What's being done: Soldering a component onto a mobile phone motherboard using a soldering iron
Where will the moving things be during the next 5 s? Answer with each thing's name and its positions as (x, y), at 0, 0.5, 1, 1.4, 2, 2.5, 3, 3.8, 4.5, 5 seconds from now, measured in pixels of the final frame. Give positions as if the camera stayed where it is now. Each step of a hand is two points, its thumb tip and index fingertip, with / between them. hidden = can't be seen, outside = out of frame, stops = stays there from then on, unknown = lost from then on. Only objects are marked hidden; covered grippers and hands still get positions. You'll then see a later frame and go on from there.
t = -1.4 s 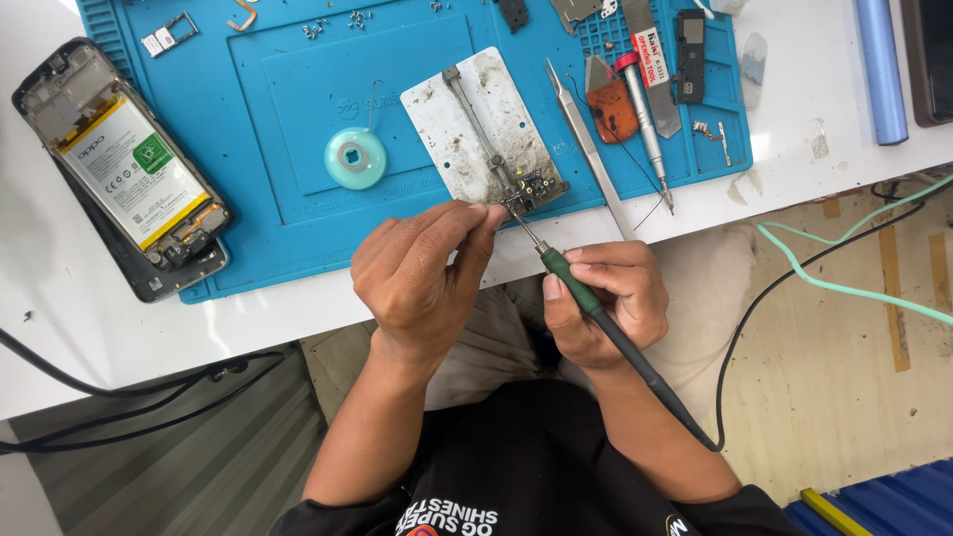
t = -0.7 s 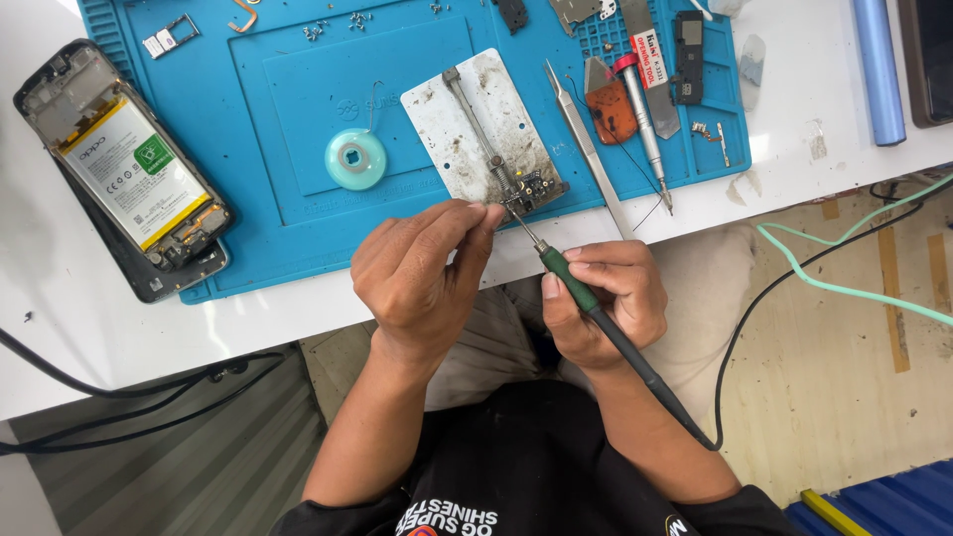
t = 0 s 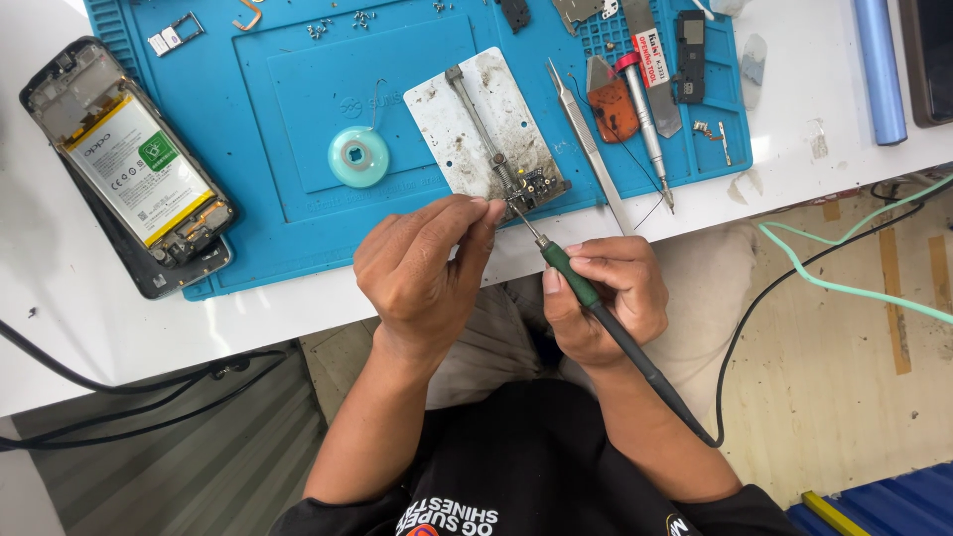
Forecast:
soldering iron with green grip: (596, 307) (596, 306) (597, 306) (601, 309) (596, 307) (601, 310) (600, 308) (597, 306) (617, 310) (629, 308)
thin piece of solder wire: (505, 204) (507, 204) (506, 204) (503, 205) (501, 208) (503, 211) (506, 209) (505, 210) (468, 209) hidden
left hand: (495, 199)/(487, 206) (497, 198)/(489, 205) (495, 200)/(484, 207) (493, 200)/(481, 208) (492, 201)/(483, 209) (495, 202)/(487, 210) (497, 203)/(489, 210) (492, 202)/(484, 210) (461, 195)/(440, 195) (213, 23)/(197, 32)
right hand: (551, 263)/(573, 267) (552, 264)/(574, 265) (550, 264)/(574, 265) (554, 268)/(577, 268) (552, 264)/(573, 265) (558, 267)/(579, 269) (557, 266)/(577, 267) (553, 263)/(576, 264) (570, 269)/(589, 267) (583, 272)/(606, 266)

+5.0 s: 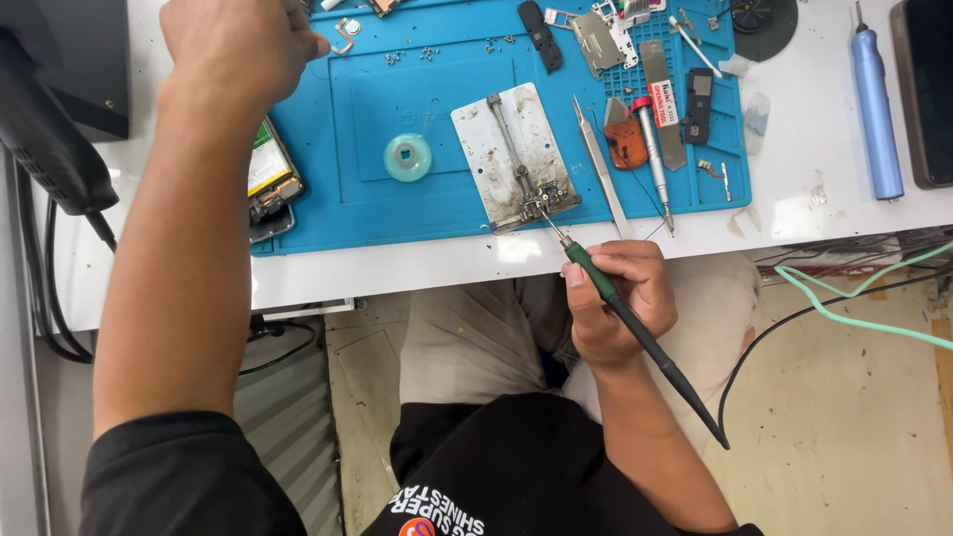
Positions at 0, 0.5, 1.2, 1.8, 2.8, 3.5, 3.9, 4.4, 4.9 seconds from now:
soldering iron with green grip: (615, 302) (616, 301) (643, 294) (642, 295) (607, 307) (594, 298) (588, 293) (584, 294) (578, 296)
mint green desoldering wick spool: (407, 156) (407, 156) (406, 156) (406, 157) (486, 224) stops
left hand: (313, 44)/(301, 49) (328, 28)/(303, 32) (418, 162)/(415, 159) (422, 172)/(400, 139) (489, 219)/(493, 198) stops
right hand: (578, 266)/(598, 264) (576, 265)/(599, 263) (611, 265)/(626, 259) (609, 263)/(623, 259) (575, 269)/(596, 272) (561, 253)/(579, 258) (558, 250)/(575, 255) stops

